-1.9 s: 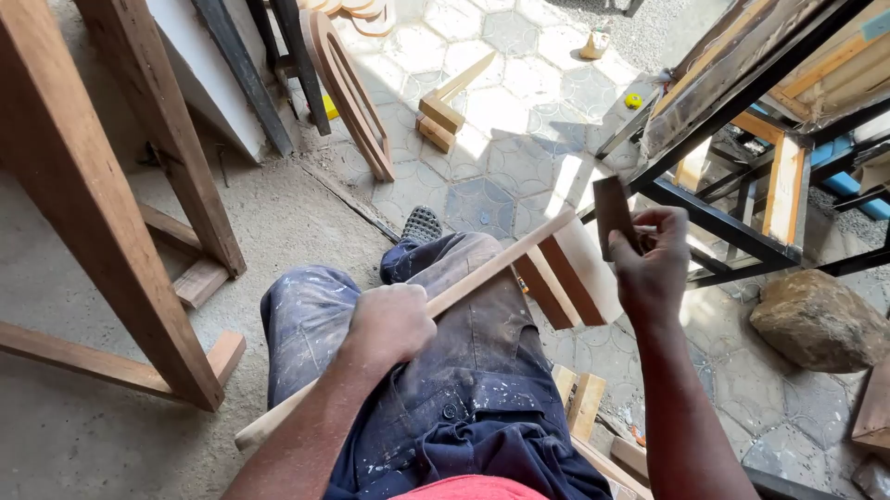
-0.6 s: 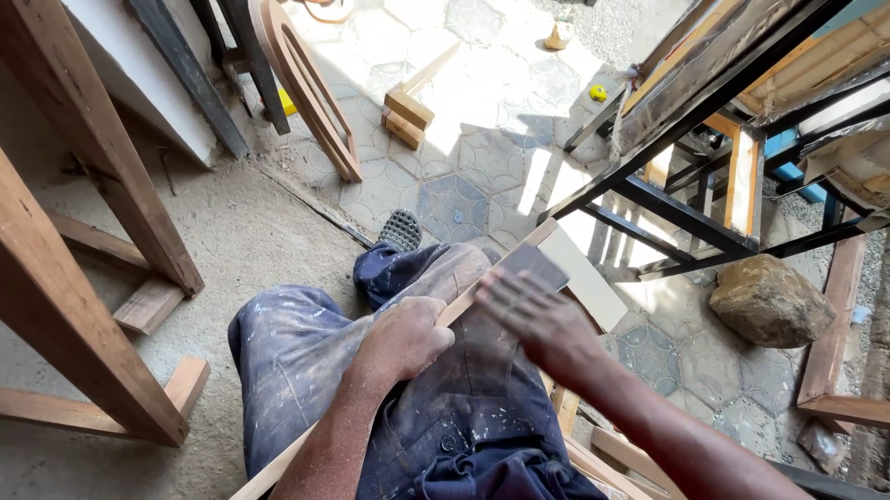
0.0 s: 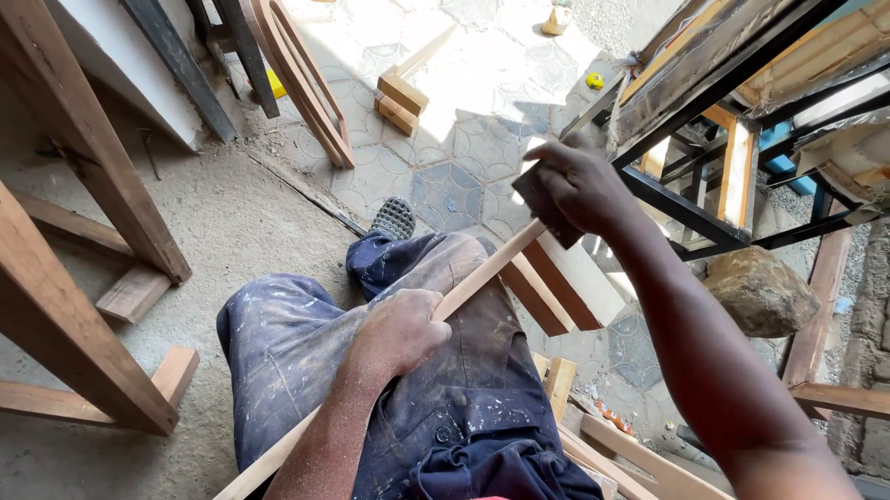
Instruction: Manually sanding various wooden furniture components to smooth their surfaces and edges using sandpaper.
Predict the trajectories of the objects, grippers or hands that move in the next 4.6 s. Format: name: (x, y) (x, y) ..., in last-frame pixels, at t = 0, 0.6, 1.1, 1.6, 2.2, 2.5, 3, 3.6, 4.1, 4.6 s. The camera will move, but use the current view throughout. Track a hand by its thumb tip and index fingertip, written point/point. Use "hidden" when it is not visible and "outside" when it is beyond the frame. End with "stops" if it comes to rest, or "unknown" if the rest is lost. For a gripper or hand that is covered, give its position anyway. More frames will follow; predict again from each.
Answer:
dark folded sandpaper: (545, 206) (432, 271) (493, 201) (421, 261) (507, 209) (569, 194) (571, 252) (534, 260) hidden hidden
right hand: (544, 173)/(520, 160) (427, 254)/(409, 235) (481, 176)/(492, 174) (405, 253)/(420, 232) (502, 193)/(512, 210) (569, 160)/(572, 158) (544, 273)/(527, 259) (539, 265)/(519, 245) (588, 244)/(570, 226) (553, 237)/(538, 237)

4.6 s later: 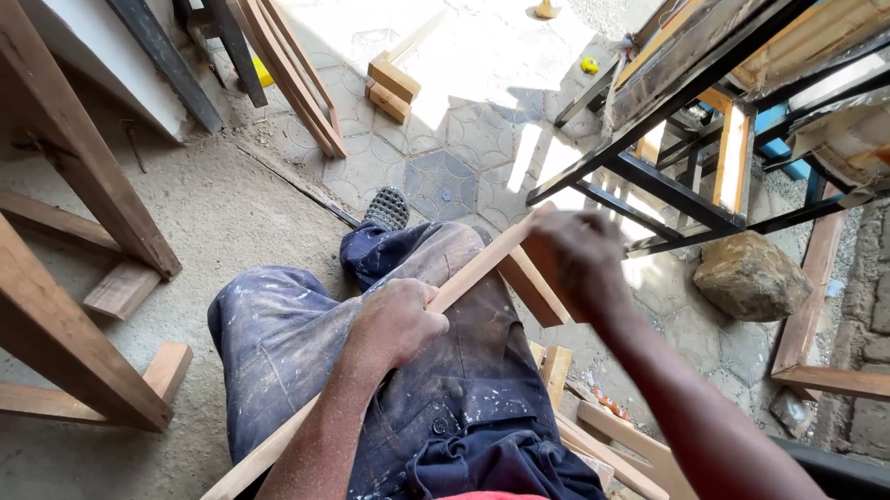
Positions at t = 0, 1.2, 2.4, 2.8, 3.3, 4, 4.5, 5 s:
slotted wooden furniture piece with end blocks: (442, 300) (429, 290) (436, 302) (430, 302) (426, 305) (421, 313) stops
dark folded sandpaper: hidden (483, 262) (481, 276) (506, 249) (498, 252) (525, 216) (460, 267) (486, 236)
left hand: (434, 323)/(433, 330) (429, 268)/(428, 318) (421, 268)/(427, 307) (416, 270)/(420, 311) (404, 263)/(424, 306) (399, 261)/(427, 306) (398, 249)/(429, 293) (386, 245)/(423, 292)
right hand: (553, 223)/(538, 223) (485, 274)/(481, 246) (477, 302)/(478, 296) (503, 275)/(501, 261) (493, 266)/(492, 254) (519, 234)/(525, 234) (453, 291)/(452, 296) (483, 256)/(485, 271)

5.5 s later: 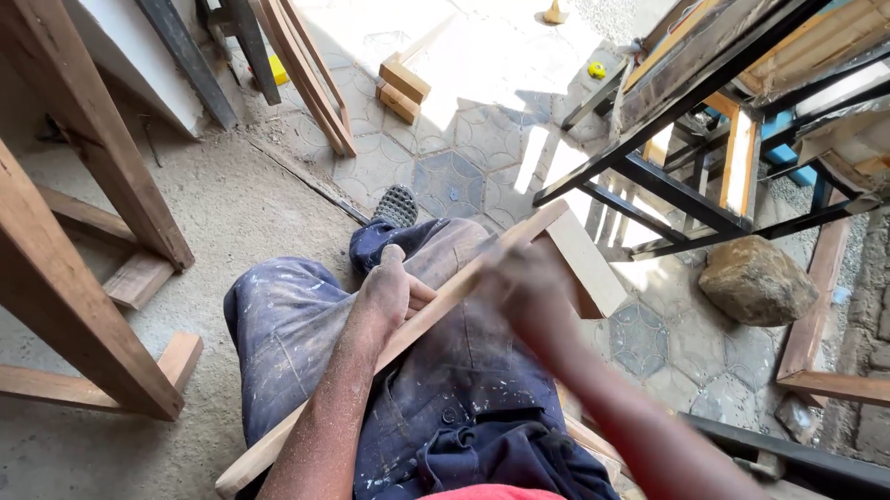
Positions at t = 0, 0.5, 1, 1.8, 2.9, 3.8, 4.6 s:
slotted wooden furniture piece with end blocks: (435, 308) (437, 313) (430, 301) (433, 307) (447, 316) (455, 302) (463, 304)
dark folded sandpaper: (494, 254) (501, 254) (530, 238) (494, 244) (543, 236) (591, 238) (581, 243)
left hand: (401, 253)/(432, 292) (410, 251)/(439, 293) (406, 249)/(434, 298) (391, 217)/(432, 292) (407, 235)/(436, 306) (475, 304)/(443, 316) (466, 343)/(442, 339)
right hand: (494, 272)/(494, 268) (499, 269)/(499, 259) (518, 257)/(520, 237) (493, 265)/(488, 238) (559, 255)/(541, 228) (606, 251)/(599, 237) (573, 254)/(580, 245)

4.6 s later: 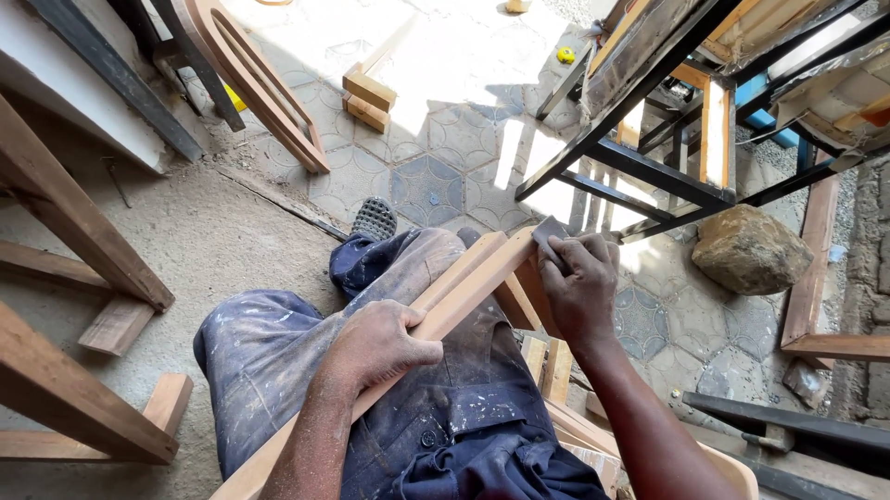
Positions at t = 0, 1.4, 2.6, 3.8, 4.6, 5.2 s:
slotted wooden furniture piece with end blocks: (438, 315) (403, 313) (416, 301) (414, 309) stops
dark folded sandpaper: (551, 240) (528, 212) (487, 233) (504, 235) (483, 271) (500, 298)
left hand: (443, 355)/(421, 352) (399, 345)/(401, 316) (404, 333)/(396, 339) (374, 365)/(371, 370) (378, 364)/(371, 373) (393, 352)/(390, 342)
right hand: (544, 252)/(550, 243) (523, 225)/(531, 206) (486, 266)/(487, 217) (505, 252)/(498, 225) (447, 278)/(482, 282) (484, 267)/(509, 287)

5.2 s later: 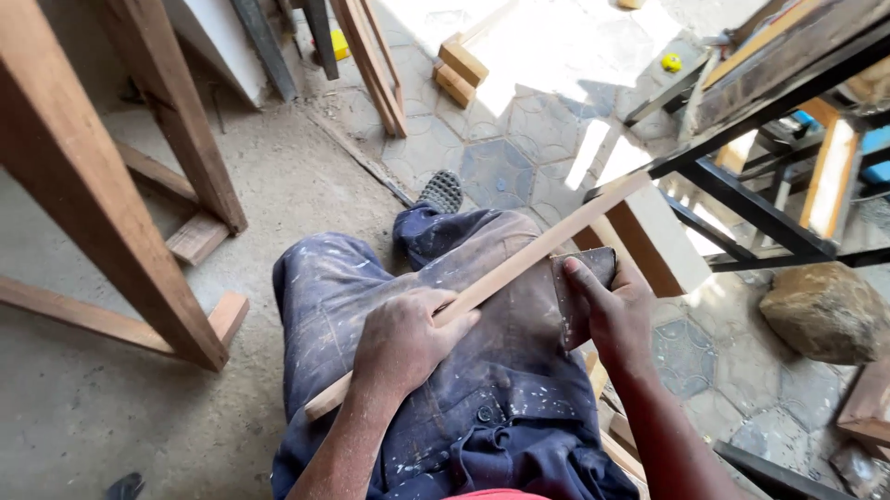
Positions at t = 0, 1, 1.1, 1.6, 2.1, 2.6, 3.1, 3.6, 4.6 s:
slotted wooden furniture piece with end blocks: (489, 283) (464, 287) (465, 287) (476, 279) (484, 275) (476, 283) (488, 283) (475, 291) (507, 258)
dark folded sandpaper: (580, 292) (565, 258) (506, 304) (558, 265) (662, 196) (552, 254) (583, 211) (553, 232) (495, 272)
left hand: (466, 321)/(461, 311) (386, 287)/(402, 242) (388, 281)/(408, 241) (443, 322)/(455, 292) (441, 319)/(447, 291) (425, 323)/(429, 325) (428, 330)/(426, 337) (423, 327)/(420, 340) (425, 318)/(411, 339)
right hand: (571, 258)/(591, 283) (541, 228)/(563, 249) (485, 275)/(515, 285) (538, 238)/(562, 249) (660, 185)/(670, 159) (522, 277)/(499, 246) (579, 212)/(578, 224) (504, 291)/(478, 270) (465, 323)/(426, 286)

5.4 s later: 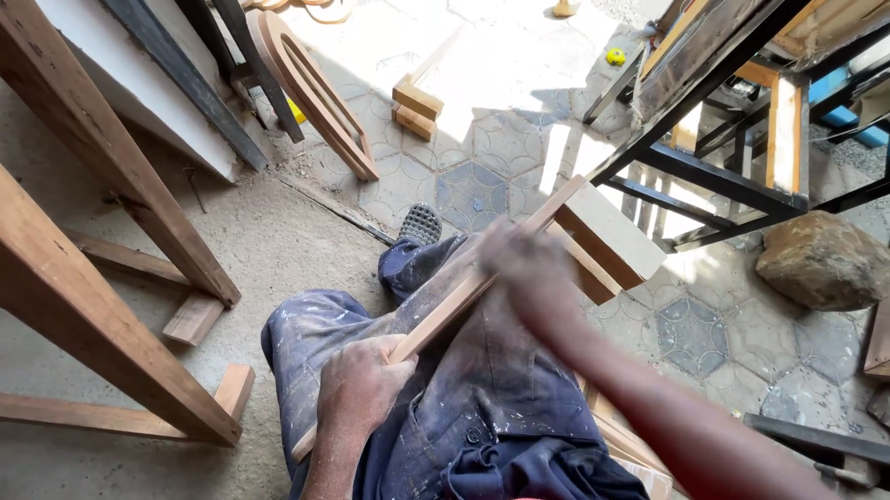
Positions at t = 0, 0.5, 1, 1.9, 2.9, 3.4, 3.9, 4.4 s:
slotted wooden furniture piece with end blocks: (456, 300) (452, 304) (464, 292) (462, 304) (472, 323) (475, 323) (491, 297) (478, 302)
dark folded sandpaper: (498, 243) (507, 239) (431, 326) (527, 229) (569, 255) (523, 281) (445, 345) (518, 232)
left hand: (409, 360)/(409, 354) (406, 361)/(403, 348) (397, 365)/(393, 372) (410, 362)/(412, 364) (457, 304)/(432, 338) (471, 288)/(450, 319) (468, 274)/(465, 305) (453, 279)/(452, 319)
right hand: (502, 242)/(488, 226) (520, 241)/(512, 205) (453, 351)/(412, 302) (544, 263)/(524, 247) (566, 259)/(577, 230) (514, 305)/(512, 273) (448, 369)/(438, 311) (526, 259)/(503, 230)

